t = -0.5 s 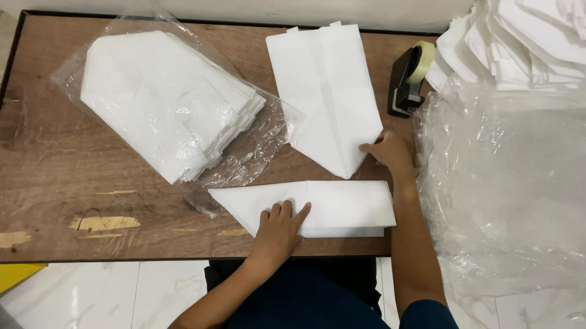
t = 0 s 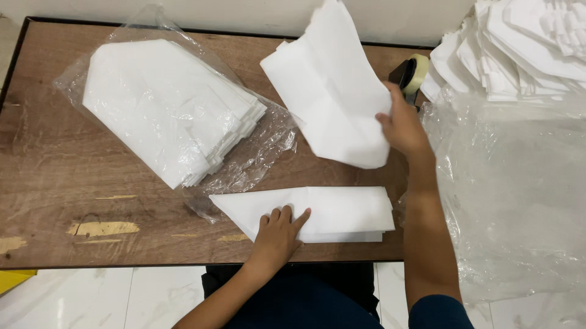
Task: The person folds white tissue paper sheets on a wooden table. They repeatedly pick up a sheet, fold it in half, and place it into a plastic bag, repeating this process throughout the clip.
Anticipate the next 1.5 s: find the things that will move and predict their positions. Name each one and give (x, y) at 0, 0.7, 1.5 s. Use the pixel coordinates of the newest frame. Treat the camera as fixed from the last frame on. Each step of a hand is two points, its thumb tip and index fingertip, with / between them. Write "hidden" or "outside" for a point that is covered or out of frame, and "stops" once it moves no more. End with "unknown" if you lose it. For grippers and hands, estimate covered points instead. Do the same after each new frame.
unfolded white tissue sheet: (331, 91) (315, 85) (315, 92)
left hand: (300, 245)/(307, 212) (295, 222)/(298, 205) (277, 236)/(277, 186)
right hand: (378, 115)/(382, 83) (354, 111)/(381, 69) (301, 239)/(287, 193)

